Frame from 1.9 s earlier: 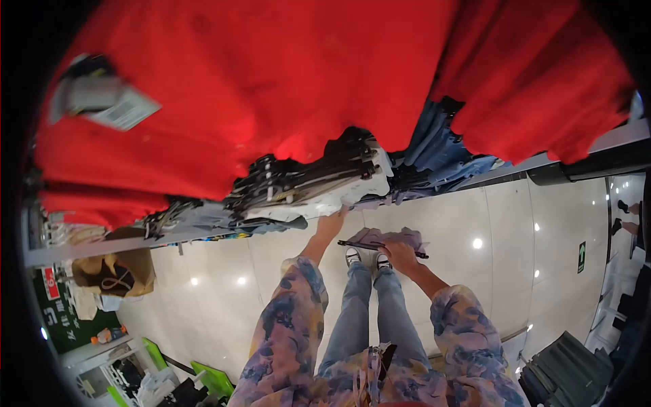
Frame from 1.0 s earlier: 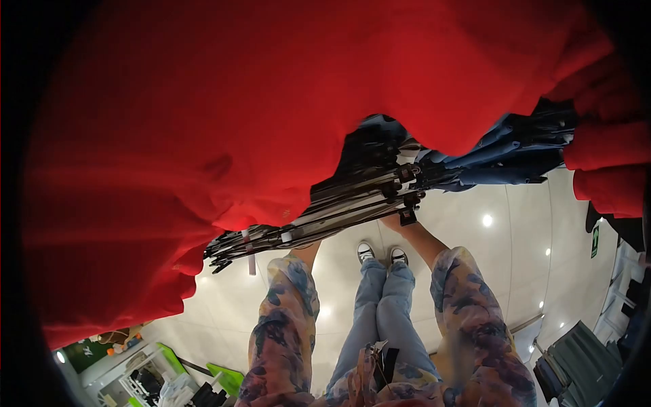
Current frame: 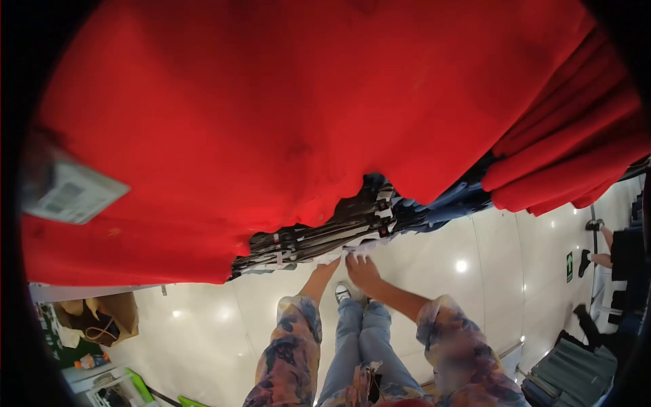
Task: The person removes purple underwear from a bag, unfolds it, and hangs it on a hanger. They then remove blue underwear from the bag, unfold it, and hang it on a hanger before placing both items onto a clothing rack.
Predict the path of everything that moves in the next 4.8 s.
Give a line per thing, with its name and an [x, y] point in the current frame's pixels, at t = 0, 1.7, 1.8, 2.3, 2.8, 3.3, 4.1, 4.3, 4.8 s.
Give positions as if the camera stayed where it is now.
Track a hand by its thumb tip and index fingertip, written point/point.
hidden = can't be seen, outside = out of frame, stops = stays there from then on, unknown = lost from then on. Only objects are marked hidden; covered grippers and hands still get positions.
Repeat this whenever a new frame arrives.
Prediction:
purple underwear on a black hanger: [358, 247] [328, 290] stops
blue patterned underwear: hidden hidden hidden hidden hidden [89, 325] hidden outside outside
left hand: [341, 259]/[336, 249] [285, 396]/[284, 393] [252, 386]/[257, 386] [80, 344]/[79, 342] [104, 312]/[104, 309] [88, 332]/[86, 311] unknown
right hand: [352, 271]/[349, 258] [331, 362]/[334, 357] [299, 362]/[303, 356] [81, 337]/[80, 334] [116, 309]/[116, 305] [80, 319]/[79, 318] unknown

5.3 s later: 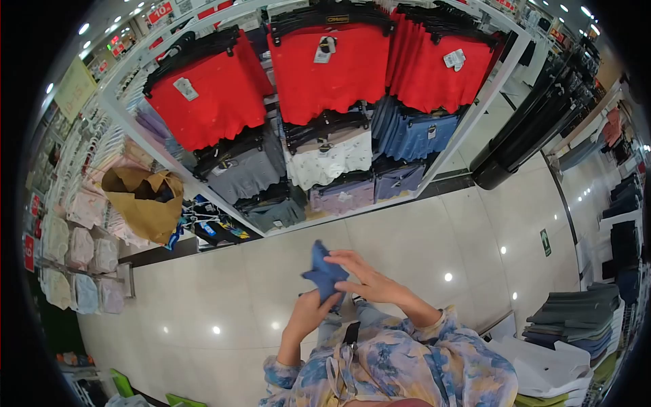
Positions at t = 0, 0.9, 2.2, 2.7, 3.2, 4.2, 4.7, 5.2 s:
blue patterned underwear: [325, 274] [359, 261] [355, 216] [352, 267] [377, 258] [364, 250] [380, 248] [359, 256]
left hand: [338, 295]/[333, 292] [302, 264]/[298, 259] [258, 189]/[257, 186] [355, 229]/[358, 221] [334, 208]/[330, 199] [349, 225]/[355, 219] [338, 215]/[357, 216] [343, 222]/[343, 227]
right hand: [340, 280]/[331, 257] [411, 234]/[416, 230] [455, 166]/[452, 167] [367, 249]/[364, 235] [365, 232]/[370, 227] [373, 238]/[364, 213] [419, 215]/[409, 204] [374, 258]/[368, 231]

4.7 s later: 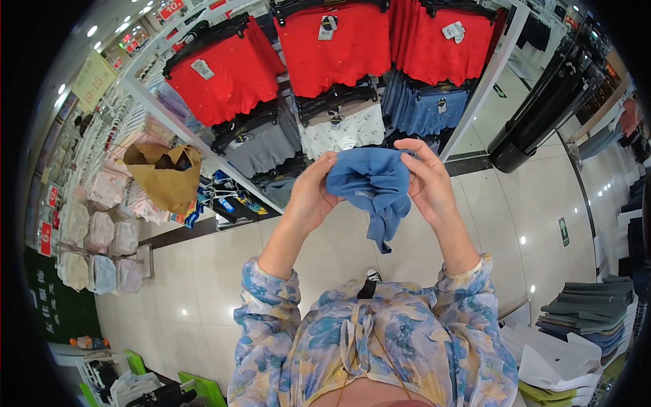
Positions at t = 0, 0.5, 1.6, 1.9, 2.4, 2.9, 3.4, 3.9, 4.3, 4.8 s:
blue patterned underwear: [370, 187] [348, 192] [362, 157] [367, 171] [364, 196] [359, 204] [358, 198] [362, 198] [361, 187] [366, 182]
left hand: [330, 156]/[348, 157] [332, 157]/[333, 165] [384, 200]/[359, 176] [360, 196]/[362, 191] [362, 193]/[364, 183] [319, 179]/[333, 163] [314, 178]/[328, 159] [320, 174]/[332, 160] [323, 166]/[334, 153] [325, 149]/[343, 139]
right hand: [407, 155]/[397, 145] [364, 195]/[358, 170] [388, 135]/[379, 119] [375, 143]/[365, 119] [364, 192]/[357, 152] [392, 182]/[382, 173] [381, 198]/[371, 189] [385, 173]/[374, 170] [386, 170]/[377, 162] [380, 188]/[376, 186]

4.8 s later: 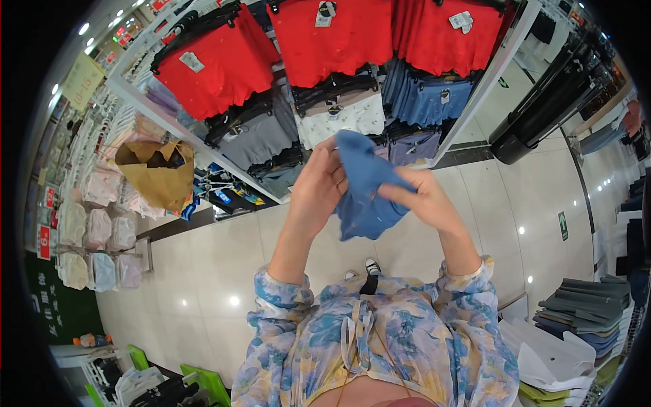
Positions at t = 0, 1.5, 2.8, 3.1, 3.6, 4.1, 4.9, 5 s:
blue patterned underwear: [367, 188] [365, 185] [368, 206] [360, 200] [360, 205] [369, 222] [399, 186] [405, 179]
left hand: [322, 152]/[343, 140] [367, 184]/[364, 168] [351, 183]/[350, 184] [348, 188]/[346, 184] [328, 181]/[341, 176] [327, 174]/[339, 164] [393, 222]/[394, 222] [383, 207]/[394, 212]
right hand: [383, 195]/[378, 192] [386, 186]/[379, 186] [367, 216]/[362, 174] [374, 194]/[370, 173] [385, 178]/[384, 183] [384, 190]/[375, 191] [410, 169]/[402, 158] [417, 177]/[405, 167]

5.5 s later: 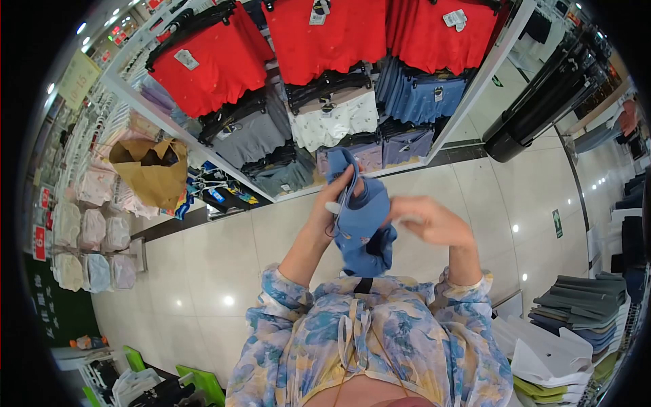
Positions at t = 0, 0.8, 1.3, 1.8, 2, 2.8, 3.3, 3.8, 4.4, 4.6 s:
blue patterned underwear: [360, 216] [338, 196] [347, 171] [341, 173] [347, 167] [396, 221] [369, 194] [396, 269] [377, 267] [412, 247]
left hand: [348, 166]/[362, 168] [301, 138]/[312, 142] [284, 125]/[281, 113] [279, 123]/[273, 112] [278, 131]/[267, 121] [280, 154]/[273, 150] [266, 200]/[259, 198] [346, 259]/[343, 237] [387, 278]/[394, 265] [414, 260]/[417, 250]
right hand: [410, 234]/[378, 219] [388, 204]/[373, 185] [438, 167]/[434, 168] [434, 207]/[432, 194] [448, 178]/[448, 172] [501, 226]/[512, 219] [467, 196]/[477, 194] [373, 258]/[371, 250] [395, 273]/[391, 268] [427, 250]/[424, 244]

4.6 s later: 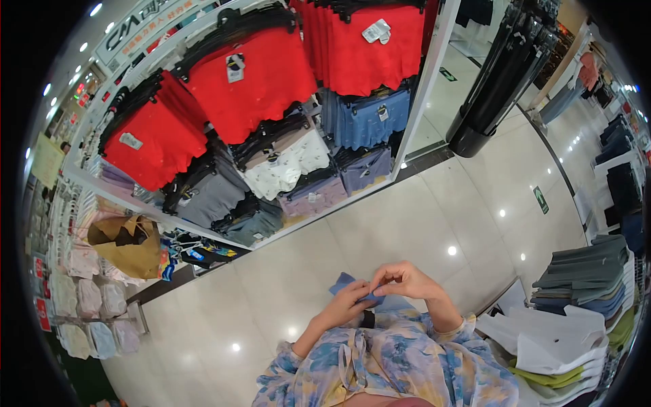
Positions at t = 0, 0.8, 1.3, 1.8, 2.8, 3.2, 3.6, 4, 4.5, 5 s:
blue patterned underwear: [366, 292] [402, 220] [323, 183] [306, 186] [339, 180] [341, 179] [331, 183] [327, 178] [340, 173] [321, 196]
left hand: [373, 302]/[376, 291] [405, 218]/[399, 224] [331, 189]/[327, 195] [312, 182]/[310, 191] [340, 177]/[341, 187] [340, 177]/[342, 186] [333, 182]/[333, 193] [338, 173]/[336, 181] [344, 169]/[342, 176] [324, 192]/[325, 200]
right hand: [378, 296]/[374, 290] [416, 186]/[414, 184] [358, 109]/[355, 103] [364, 102]/[366, 101] [366, 100]/[368, 99] [365, 102]/[371, 100] [362, 102]/[359, 96] [339, 157]/[328, 154] [324, 141]/[321, 137] [292, 125]/[288, 120]

